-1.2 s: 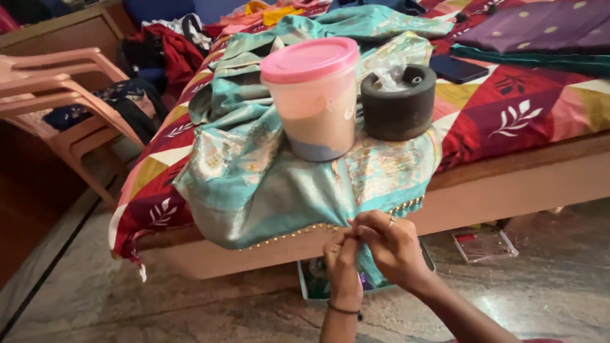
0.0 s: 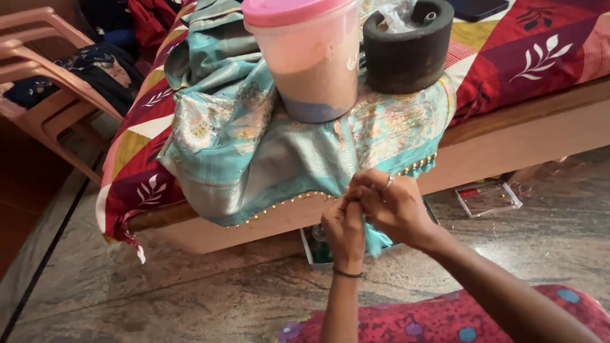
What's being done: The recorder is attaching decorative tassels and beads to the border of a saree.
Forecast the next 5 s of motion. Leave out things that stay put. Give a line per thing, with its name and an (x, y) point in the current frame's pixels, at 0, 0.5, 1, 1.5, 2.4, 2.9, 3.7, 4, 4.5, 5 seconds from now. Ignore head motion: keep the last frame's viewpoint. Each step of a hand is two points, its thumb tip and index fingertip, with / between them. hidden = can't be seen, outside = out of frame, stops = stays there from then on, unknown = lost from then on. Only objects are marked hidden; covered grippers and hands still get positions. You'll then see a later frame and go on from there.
teal tassel thread bundle: (375, 238) (365, 216) (366, 209) (364, 185) (361, 173) (365, 177) (367, 178) (366, 185) (370, 179) (369, 193)
left hand: (353, 200)/(364, 194) (354, 198)/(365, 177) (359, 198)/(372, 205) (364, 202)/(377, 209) (357, 214)/(350, 202) (341, 205)/(376, 198) (359, 218)/(370, 220) (361, 226)/(371, 230) (349, 205)/(339, 187) (349, 187)/(372, 187)
right hand: (361, 189)/(356, 184) (361, 170)/(360, 171) (364, 161)/(362, 161) (366, 128)/(366, 124) (369, 112)/(370, 109) (368, 122)/(367, 122) (373, 124)/(373, 122) (374, 126)/(372, 125) (366, 131)/(366, 132) (360, 155)/(357, 153)

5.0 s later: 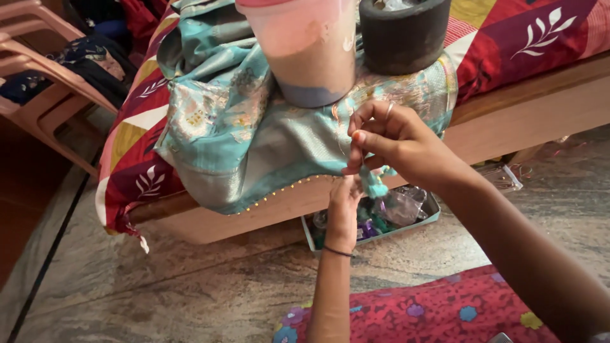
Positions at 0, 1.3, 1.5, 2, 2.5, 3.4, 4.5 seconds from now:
teal tassel thread bundle: (368, 176) (372, 222) (366, 216) (352, 200) (366, 201) (382, 220) (371, 198)
left hand: (347, 171)/(370, 171) (360, 200)/(352, 194) (359, 201)/(352, 197) (354, 205)/(343, 208) (355, 192)/(369, 191) (364, 197)/(372, 194) (370, 193)/(377, 189)
right hand: (357, 136)/(354, 135) (382, 269)/(378, 267) (372, 254)/(368, 255) (356, 195)/(350, 200) (368, 208)/(359, 215) (397, 254)/(391, 267) (372, 202)/(362, 204)

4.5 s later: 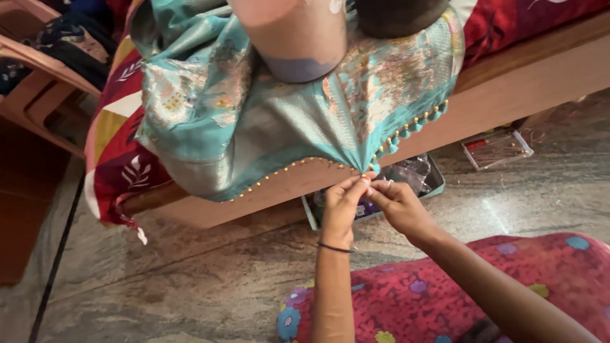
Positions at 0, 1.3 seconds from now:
teal tassel thread bundle: (367, 186) (367, 200)
right hand: (368, 191)/(358, 192) (405, 185)/(386, 171)

